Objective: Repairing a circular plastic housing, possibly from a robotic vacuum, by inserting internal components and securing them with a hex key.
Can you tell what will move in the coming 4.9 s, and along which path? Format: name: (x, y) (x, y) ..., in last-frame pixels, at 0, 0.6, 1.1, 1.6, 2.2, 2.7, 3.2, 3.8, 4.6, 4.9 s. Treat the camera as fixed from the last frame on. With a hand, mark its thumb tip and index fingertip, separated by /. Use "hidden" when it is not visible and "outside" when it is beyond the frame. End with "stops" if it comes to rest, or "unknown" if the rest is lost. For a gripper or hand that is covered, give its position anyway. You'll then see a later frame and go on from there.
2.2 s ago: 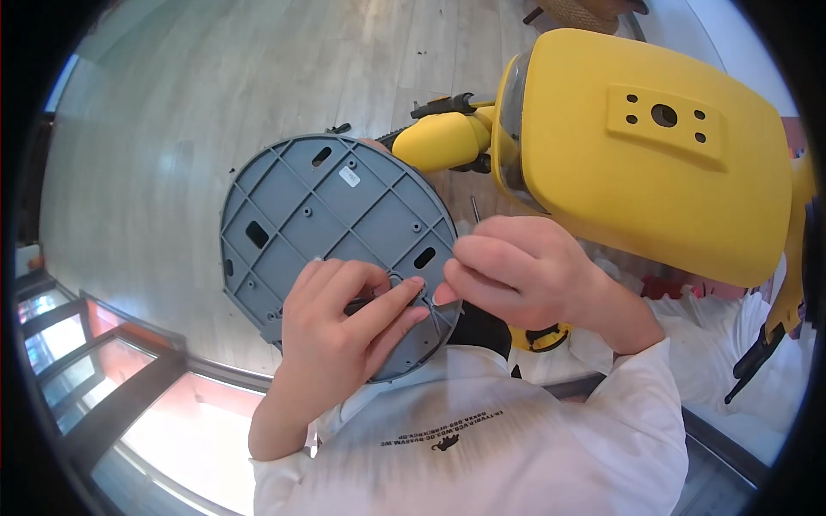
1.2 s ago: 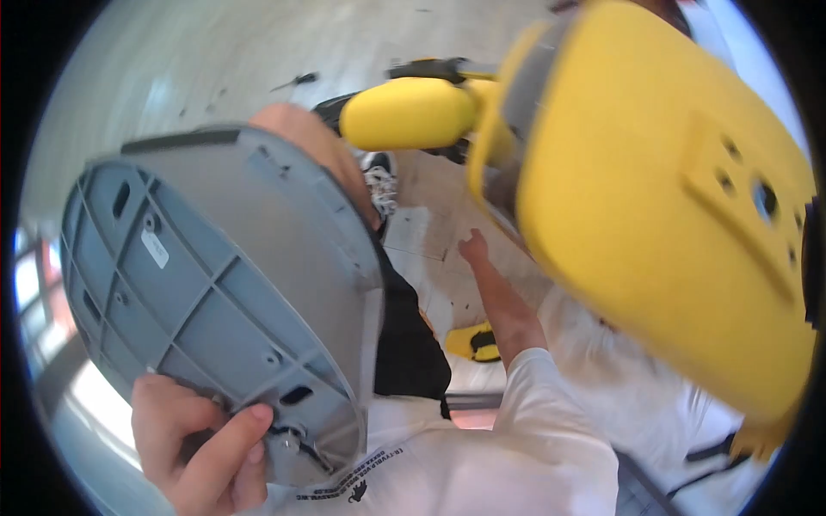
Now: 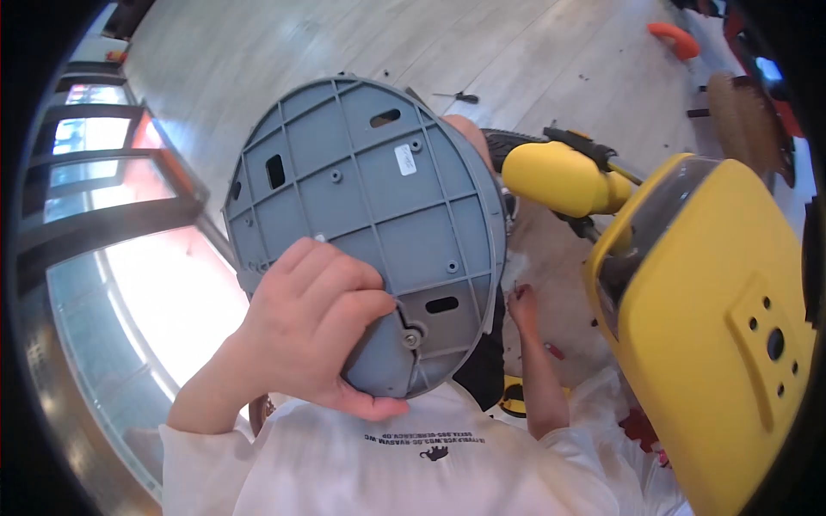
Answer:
gray round ribbed plastic housing: (365, 235) (378, 211) (379, 204) (376, 207) (352, 200) (372, 209) (374, 192) stops
black L-shaped hex key: hidden (520, 353) (469, 312) (465, 313) (485, 289) (478, 306) (487, 297) (498, 285) (494, 277) (486, 274)
left hand: (408, 394)/(383, 311) (423, 359)/(417, 273) (424, 358)/(418, 271) (420, 371)/(418, 277) (390, 352)/(376, 281) (450, 309)/(444, 294) (465, 275)/(462, 268) (470, 294)/(456, 288) (480, 284)/(464, 279) (475, 280)/(469, 281)
right hand: (513, 291)/(517, 292) (541, 365)/(534, 348) (503, 348)/(478, 306) (503, 361)/(472, 326) (502, 315)/(507, 307) (527, 335)/(517, 329) (514, 307)/(518, 272) (531, 305)/(596, 300) (481, 279)/(524, 351) (540, 326)/(520, 265)

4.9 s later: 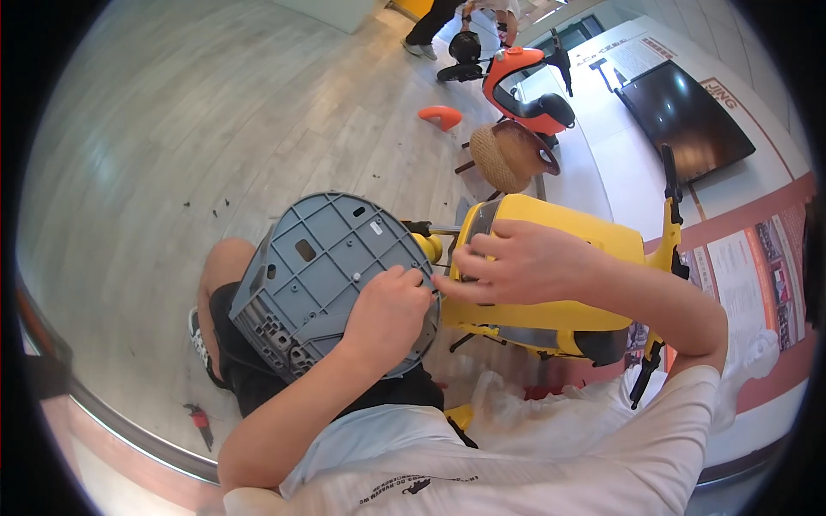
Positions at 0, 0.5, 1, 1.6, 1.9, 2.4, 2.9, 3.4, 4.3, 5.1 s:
gray round ribbed plastic housing: (336, 286) (338, 285) (346, 286) (352, 286) (353, 289) (356, 289) (364, 290) (372, 296) (363, 288) (346, 296)
left hand: (423, 305)/(419, 309) (423, 310)/(414, 313) (424, 309)/(417, 307) (419, 306)/(416, 303) (414, 309)/(414, 304) (408, 309)/(413, 304) (407, 303)/(407, 299) (394, 302)/(396, 292) (400, 315)/(395, 300) (403, 309)/(407, 301)
right hand: (480, 286)/(462, 268) (468, 301)/(477, 290) (444, 281)/(476, 301) (472, 281)/(469, 273) (462, 283)/(476, 278) (462, 316)/(460, 309) (468, 281)/(473, 274) (466, 317)/(473, 310) (436, 340)/(449, 342) (444, 291)/(444, 278)

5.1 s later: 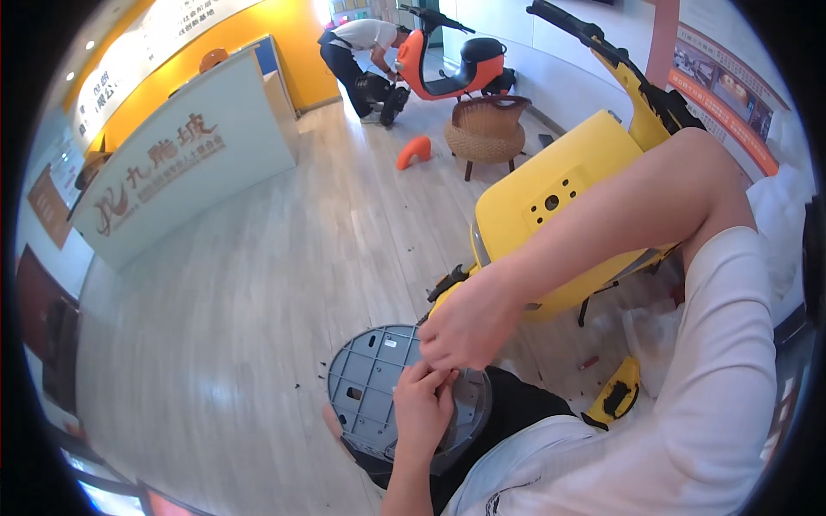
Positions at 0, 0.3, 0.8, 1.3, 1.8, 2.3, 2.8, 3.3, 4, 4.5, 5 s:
gray round ribbed plastic housing: (400, 397) (399, 394) (402, 400) (410, 390) (421, 381) (423, 377) (416, 381) (415, 385) (410, 387) (414, 375) (402, 380)
black L-shaped hex key: hidden hidden hidden (421, 366) (410, 396) (421, 399) (420, 396) hidden hidden hidden hidden
left hand: (450, 375)/(449, 367) (448, 371)/(447, 363) (454, 375)/(451, 371) (421, 377)/(416, 368) (388, 411)/(395, 394) (389, 417)/(396, 400) (388, 411)/(395, 399) (393, 423)/(402, 404) (395, 416)/(388, 420) (430, 384)/(425, 402) (423, 387)/(407, 401)
right hand: (463, 345)/(455, 336) (467, 355)/(462, 348) (473, 372)/(474, 357) (451, 352)/(454, 344) (472, 354)/(466, 348) (453, 382)/(455, 381) (455, 373)/(458, 373) (447, 389)/(448, 381) (453, 394)/(452, 390) (454, 401)/(446, 390) (441, 401)/(442, 398)

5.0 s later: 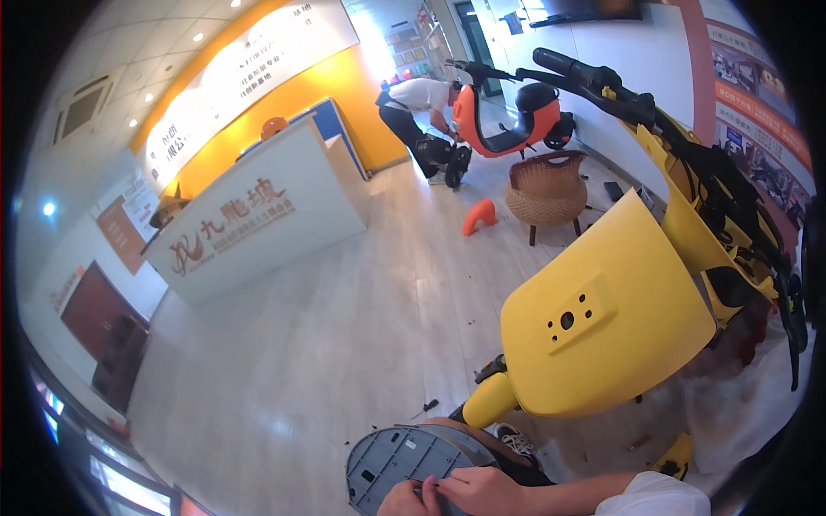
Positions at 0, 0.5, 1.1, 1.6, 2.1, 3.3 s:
left hand: (431, 480)/(418, 488) (440, 470)/(433, 484) (439, 471)/(434, 467) (457, 487)/(452, 473) (448, 482)/(447, 475) (447, 481)/(445, 475)
right hand: (445, 495)/(447, 492) (455, 499)/(461, 496) (458, 473)/(431, 460) (468, 461)/(455, 442) (485, 468)/(468, 459) (482, 465)/(465, 460)

